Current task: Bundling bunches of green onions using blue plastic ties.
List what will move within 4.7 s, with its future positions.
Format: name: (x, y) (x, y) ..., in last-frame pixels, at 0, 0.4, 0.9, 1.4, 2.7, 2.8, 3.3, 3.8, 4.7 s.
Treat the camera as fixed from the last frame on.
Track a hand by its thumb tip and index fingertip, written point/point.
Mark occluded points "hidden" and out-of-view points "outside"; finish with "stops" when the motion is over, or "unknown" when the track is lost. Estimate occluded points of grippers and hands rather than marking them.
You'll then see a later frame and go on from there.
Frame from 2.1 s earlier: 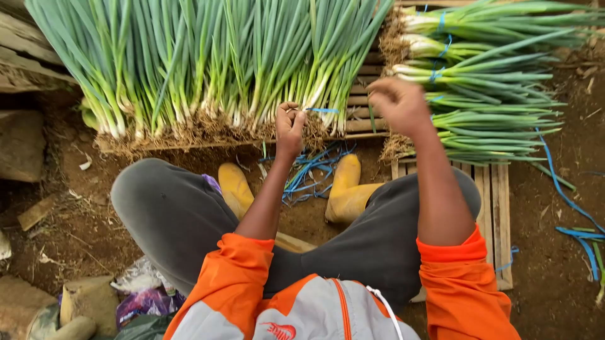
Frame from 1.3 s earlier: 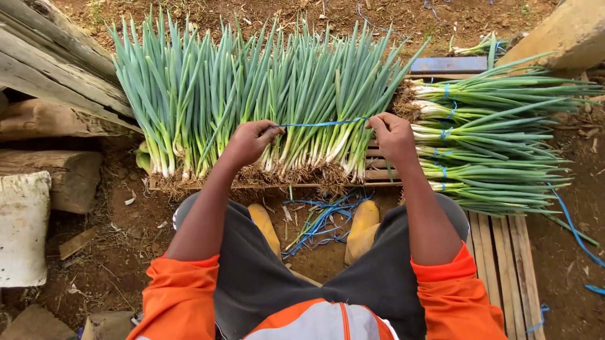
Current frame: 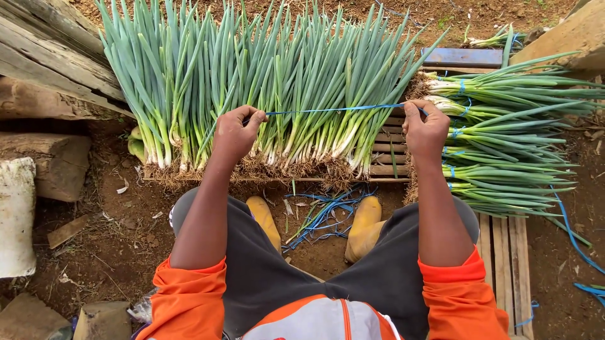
blue plastic tie: (336, 110) (330, 106) (326, 101) (278, 81) (316, 142) (317, 143) (302, 136) (298, 129) (324, 122)
left hand: (261, 114)/(263, 121) (252, 107)/(254, 113) (240, 94)/(243, 103) (208, 85)/(213, 93) (311, 139)/(310, 132) (315, 149)/(315, 145) (284, 116)/(287, 118) (225, 95)/(227, 97) (241, 94)/(245, 99)
right hand: (409, 104)/(404, 104) (410, 104)/(406, 105) (413, 103)/(409, 104) (449, 97)/(444, 96) (324, 153)/(318, 157) (323, 153)/(317, 158) (321, 156)/(315, 161) (344, 137)/(338, 141) (395, 113)/(387, 117)

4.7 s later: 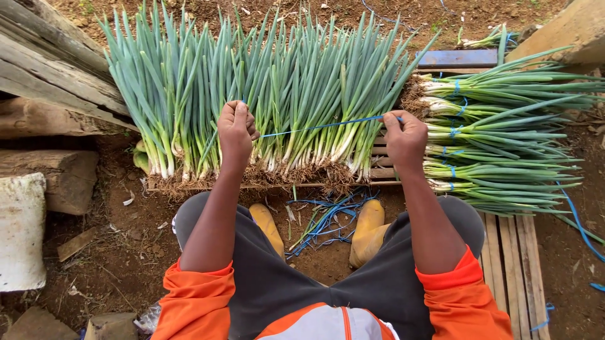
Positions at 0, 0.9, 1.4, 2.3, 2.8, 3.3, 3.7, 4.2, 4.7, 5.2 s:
blue plastic tie: (320, 127) (414, 118) (392, 116) (339, 95) (347, 88) hidden hidden hidden hidden hidden
bunch of green onions: hidden hidden (300, 108) (301, 109) (304, 93) (292, 51) (328, 69) (323, 74) (305, 73) (287, 82)
left hand: (239, 104)/(244, 108) (289, 157)/(276, 154) (293, 158)/(280, 146) (296, 159)/(289, 159) (305, 146)/(294, 145) (310, 122)/(315, 137) (326, 151)/(320, 150) (331, 155)/(329, 144) (333, 143)/(325, 134) (305, 138)/(301, 132)
right hand: (389, 116)/(381, 120) (430, 116)/(419, 115) (400, 115)/(399, 128) (341, 90)/(344, 110) (335, 87)/(335, 105) (297, 128)/(312, 117) (304, 135)/(326, 149) (308, 127)/(324, 142) (320, 150)/(311, 150) (329, 139)/(332, 121)

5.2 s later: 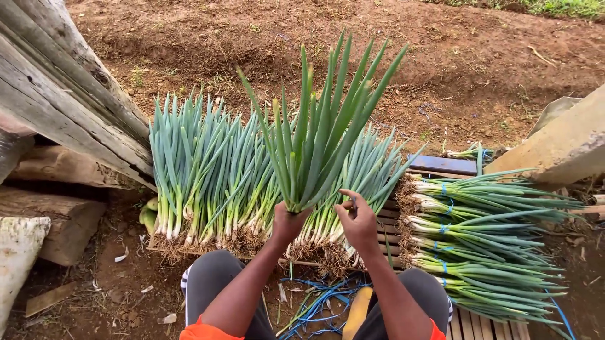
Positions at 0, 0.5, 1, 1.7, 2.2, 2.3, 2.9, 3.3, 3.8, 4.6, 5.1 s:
blue plastic tie: hidden hidden (439, 199) hidden hidden hidden hidden hidden hidden hidden (451, 186)
bunch of green onions: (304, 156) (264, 144) (288, 173) (289, 176) (292, 176) (291, 175) (269, 166) (277, 169) (282, 173) (283, 172) (279, 170)
left hand: (315, 205)/(311, 199) (240, 177)/(232, 177) (246, 186)/(242, 177) (248, 187)/(241, 183) (249, 188)/(244, 183) (249, 188)/(244, 182) (233, 185)/(225, 179) (236, 188)/(230, 180) (238, 190)/(234, 180) (239, 191)/(237, 179) (237, 191)/(232, 182)
right hand: (337, 209)/(340, 193) (365, 195)/(363, 194) (420, 189)/(421, 186) (410, 182)/(410, 177) (410, 181)/(409, 181) (409, 180)/(409, 181) (434, 180)/(429, 179) (411, 176)/(412, 171) (401, 173)/(401, 165) (408, 174)/(403, 174) (439, 178)/(437, 179)

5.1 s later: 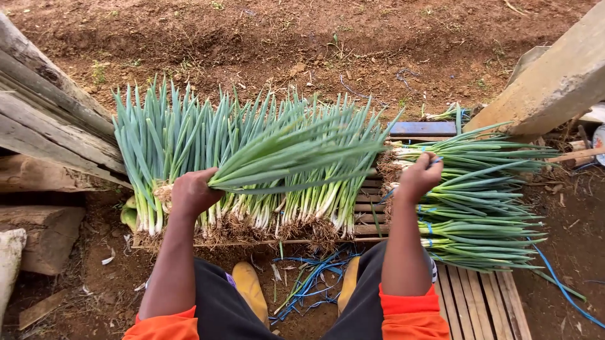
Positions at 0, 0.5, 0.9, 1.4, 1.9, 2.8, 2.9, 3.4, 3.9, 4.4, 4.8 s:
bunch of green onions: (265, 161) (259, 158) (261, 159) (268, 158) (279, 159) (264, 166) (266, 167) (273, 175) (271, 176) (283, 179) (266, 153)
left hand: (223, 186)/(217, 177) (219, 181)/(211, 179) (219, 182)/(213, 178) (226, 182)/(221, 179) (235, 184)/(227, 183) (218, 188)/(212, 185) (219, 189)/(214, 185) (228, 191)/(225, 185) (228, 190)/(224, 186) (238, 189)/(243, 181) (236, 188)/(234, 182)
right hand: (424, 154)/(422, 154) (371, 161)/(370, 155) (368, 164)/(366, 163) (375, 159)/(371, 158) (383, 155)/(380, 154) (391, 154)/(389, 153) (385, 154)/(385, 153) (363, 157)/(366, 150) (362, 158)/(360, 155) (377, 156)/(378, 155) (423, 154)/(424, 153)

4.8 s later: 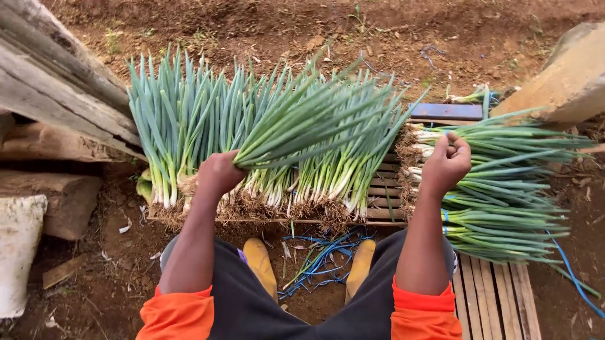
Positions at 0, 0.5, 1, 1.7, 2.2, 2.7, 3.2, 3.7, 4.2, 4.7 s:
blue plastic tie: hidden (389, 145) (371, 152) (326, 174) (327, 177) (332, 169) (318, 166) (307, 164) (296, 163) (293, 160)
bunch of green onions: (279, 132) (285, 103) (284, 112) (301, 118) (303, 117) (299, 120) (294, 119) (293, 117) (256, 116) (220, 136)
left hand: (247, 168)/(246, 162) (286, 159)/(273, 169) (308, 157)/(304, 166) (316, 154)/(312, 168) (316, 154)/(313, 169) (314, 152)/(311, 165) (311, 151)/(305, 163) (313, 149)/(307, 163) (289, 132)/(299, 152) (269, 140)/(287, 148)
right hand: (447, 138)/(448, 136) (381, 137)/(370, 136) (362, 143)/(346, 143) (370, 145)/(359, 151) (375, 145)/(364, 155) (369, 154)/(363, 157) (323, 168)/(326, 157) (314, 175)/(311, 177) (299, 177)/(290, 183) (300, 181)/(291, 194)

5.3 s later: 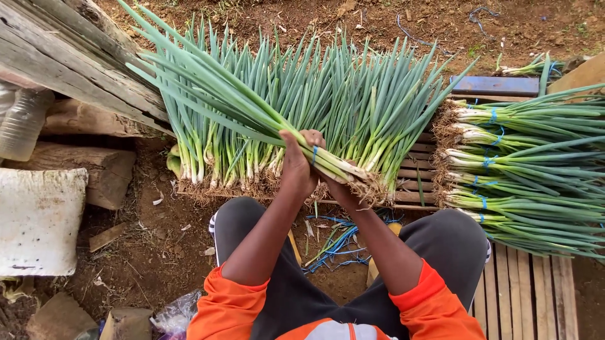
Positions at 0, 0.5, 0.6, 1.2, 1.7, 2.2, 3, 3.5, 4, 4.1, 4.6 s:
blue plastic tie: (314, 155) (322, 149) (321, 151) (314, 157) (304, 159) (305, 150) (323, 152) (333, 154) (331, 154) (332, 154) (337, 162)
bunch of green onions: (251, 111) (251, 115) (236, 115) (277, 105) (293, 104) (278, 103) (327, 97) (329, 99) (333, 100) (335, 100) (347, 120)
left hand: (277, 132)/(309, 142) (294, 128)/(317, 141) (297, 130)/(314, 141) (284, 124)/(312, 149) (286, 116)/(302, 153) (302, 118)/(308, 146) (340, 132)/(321, 152) (318, 121)/(318, 129) (320, 135)/(316, 127) (320, 136)/(318, 129) (326, 146)/(324, 140)
right hand: (317, 160)/(318, 170) (319, 163)/(318, 164) (319, 163)/(317, 173) (318, 163)/(321, 161) (323, 167)/(326, 176) (314, 164)/(308, 168) (340, 156)/(335, 156) (341, 154)/(337, 154) (341, 154)/(337, 156) (342, 155)/(337, 155) (345, 167)/(339, 171)

